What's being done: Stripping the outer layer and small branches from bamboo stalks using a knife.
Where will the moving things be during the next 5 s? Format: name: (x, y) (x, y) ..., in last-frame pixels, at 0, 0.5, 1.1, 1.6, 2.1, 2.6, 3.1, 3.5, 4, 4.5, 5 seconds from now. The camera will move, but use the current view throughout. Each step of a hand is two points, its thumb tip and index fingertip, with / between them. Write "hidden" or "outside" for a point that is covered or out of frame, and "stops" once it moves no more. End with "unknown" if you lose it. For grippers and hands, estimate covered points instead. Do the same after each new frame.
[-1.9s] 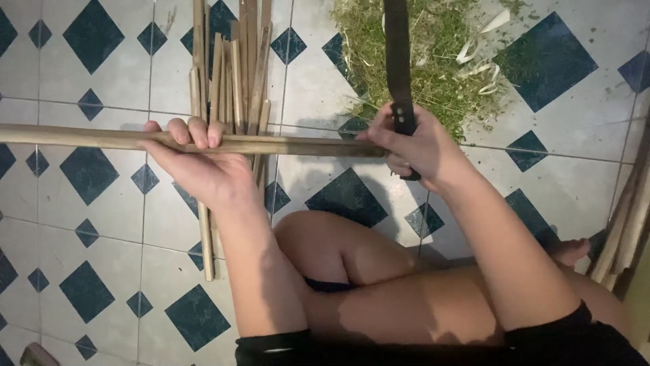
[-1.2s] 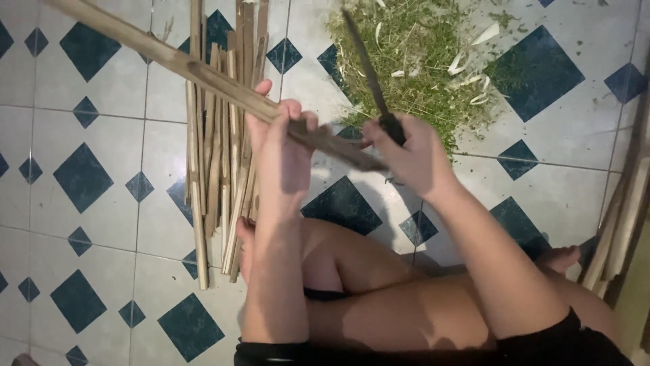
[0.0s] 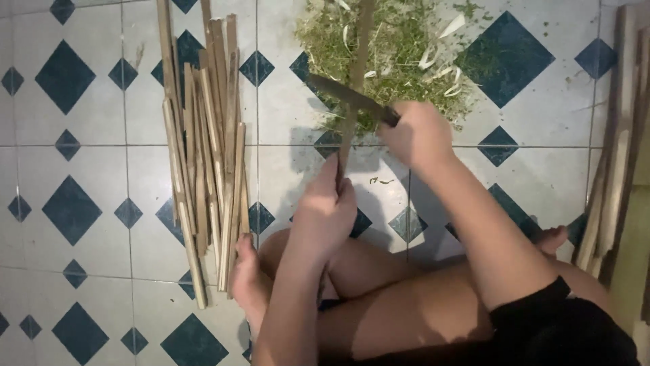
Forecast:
long split bamboo strip: (347, 137) (343, 121) (337, 130) (331, 116) (350, 122) (342, 126) (359, 131) (372, 136) (399, 124) (354, 136) (310, 132)
dark-bladed knife: (368, 105) (343, 141) (377, 99) (334, 131) (369, 97) (371, 110) (367, 116) (392, 88) (460, 41) (427, 93) (387, 66)
left hand: (348, 181)/(336, 158) (348, 181)/(337, 161) (340, 153)/(342, 166) (340, 150)/(336, 149) (344, 166)/(339, 150) (343, 196)/(325, 147) (355, 205)/(341, 157) (366, 215)/(351, 163) (385, 193)/(381, 155) (331, 167)/(335, 137) (302, 154)/(303, 135)
right hand: (386, 131)/(391, 131) (361, 143)/(366, 142) (373, 129)/(381, 124) (366, 145)/(369, 133) (387, 131)/(391, 123) (393, 134)/(390, 131) (392, 139)/(391, 142) (413, 117)/(415, 124) (446, 78)/(445, 93) (434, 54)/(429, 23) (372, 100)/(367, 127)

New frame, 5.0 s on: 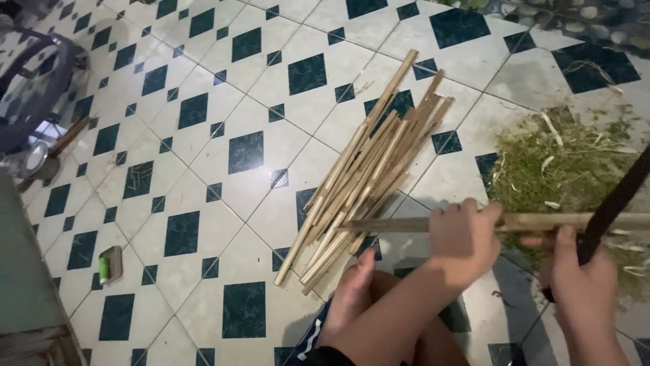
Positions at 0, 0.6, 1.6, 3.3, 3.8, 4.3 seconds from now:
long split bamboo strip: (503, 223) (490, 216) (484, 213) hidden hidden hidden
dark-bladed knife: (604, 217) (587, 211) (599, 198) hidden hidden (574, 195)
left hand: (483, 234)/(492, 220) (480, 224)/(484, 216) (475, 227)/(473, 221) unknown
right hand: (568, 233)/(543, 250) (585, 231)/(579, 256) (594, 232)/(596, 228) (450, 226)/(457, 224) (441, 229)/(449, 228) (545, 217)/(544, 216)

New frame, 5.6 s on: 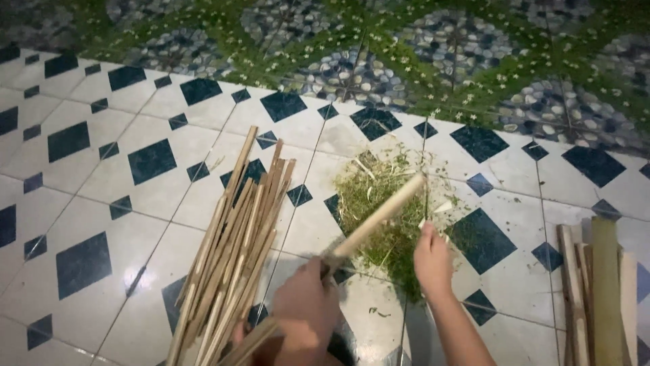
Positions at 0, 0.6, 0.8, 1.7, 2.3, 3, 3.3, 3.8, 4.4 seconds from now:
long split bamboo strip: (327, 264) (326, 267) (323, 265) (322, 271) (326, 271) (316, 268) (312, 259) (315, 260) (321, 254)
dark-bladed knife: (427, 211) (401, 216) (377, 221) (402, 215) (390, 223) (374, 227) (370, 221) (408, 215) (383, 222)
left hand: (329, 284)/(323, 274) (324, 276)/(324, 271) (326, 278)/(324, 270) (321, 276)/(325, 265) (352, 265)/(332, 266) (334, 259)/(328, 259) (329, 256)/(326, 253) (330, 256)/(331, 250) (335, 253)/(335, 245)
right hand: (430, 224)/(416, 244) (402, 234)/(395, 244) (388, 236)/(388, 250) (405, 232)/(404, 249) (398, 237)/(405, 254) (384, 239)/(387, 259) (375, 235)/(382, 255) (412, 229)/(418, 245) (395, 242)/(399, 254)

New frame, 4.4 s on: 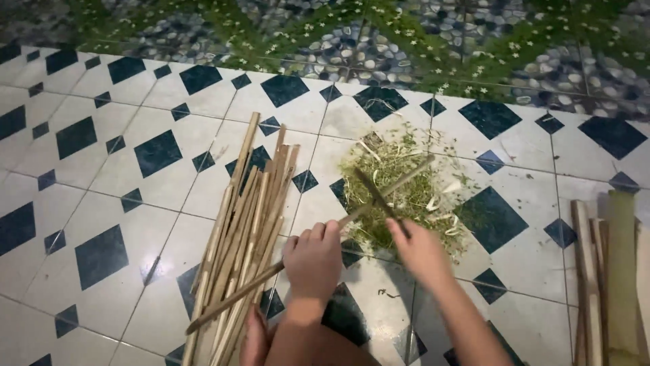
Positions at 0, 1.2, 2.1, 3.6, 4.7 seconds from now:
long split bamboo strip: (320, 237) (308, 240) (302, 197) (276, 252) (302, 259)
dark-bladed knife: (383, 203) (432, 202) (387, 200) (314, 243) (327, 239)
left hand: (334, 236)/(334, 227) (326, 236)/(326, 232) (312, 218)/(320, 215) (300, 246)/(284, 262) (329, 268)/(306, 267)
right hand: (395, 222)/(399, 235) (432, 210)/(432, 229) (396, 221)/(386, 245) (337, 261)/(327, 289) (348, 247)/(337, 278)

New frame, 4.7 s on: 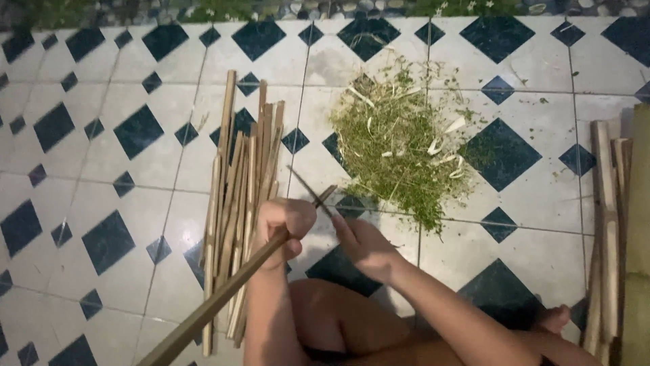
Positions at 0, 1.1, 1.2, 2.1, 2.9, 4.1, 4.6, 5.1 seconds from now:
long split bamboo strip: (280, 239) (295, 239) (299, 244) (282, 236) (293, 251) (304, 257) (272, 231) (250, 223)
dark-bladed knife: (321, 204) (331, 194) (337, 197) (330, 197) (337, 204) (335, 214) (329, 212) (342, 211)
left hand: (308, 247)/(288, 245) (332, 253)/(303, 247) (334, 255)/(304, 249) (307, 231)/(294, 244) (313, 294)/(309, 264) (321, 301)/(310, 276) (288, 241)/(281, 235) (256, 202)/(266, 225)
right hand: (343, 211)/(337, 242) (350, 205)/(348, 239) (351, 203)/(350, 228) (349, 211)/(347, 245) (346, 222)/(355, 244) (343, 243)/(359, 251) (330, 245)/(346, 254) (344, 237)/(352, 250)

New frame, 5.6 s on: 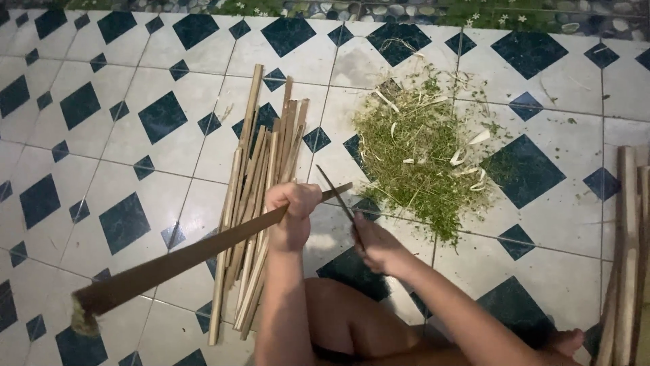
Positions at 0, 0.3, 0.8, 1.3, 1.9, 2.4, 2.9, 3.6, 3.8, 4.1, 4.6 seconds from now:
long split bamboo strip: (278, 215) (282, 219) (276, 216) (271, 215) (271, 214) (263, 211) (260, 216) (261, 212) (261, 208) (262, 204) (261, 200)
dark-bladed knife: (342, 203) (351, 208) (342, 206) (361, 209) (344, 213) (350, 213) (350, 208) (354, 207) (344, 207) (345, 205) (349, 202)
left hand: (297, 196)/(295, 220) (309, 201)/(297, 223) (300, 202)/(292, 219) (293, 194)/(288, 215) (292, 193)/(288, 213) (264, 180)/(273, 210) (248, 184)/(267, 209) (273, 179)/(269, 186) (279, 178)/(265, 182) (286, 182)/(262, 177) (285, 177)/(269, 183)
right hand: (362, 213)/(361, 247) (368, 214)/(363, 247) (358, 215)/(359, 253) (365, 219)/(369, 233) (357, 219)/(350, 246) (362, 220)/(353, 239) (358, 225)/(353, 235) (360, 225)/(360, 234) (353, 224)/(349, 237) (359, 222)/(346, 237) (362, 222)/(351, 234)

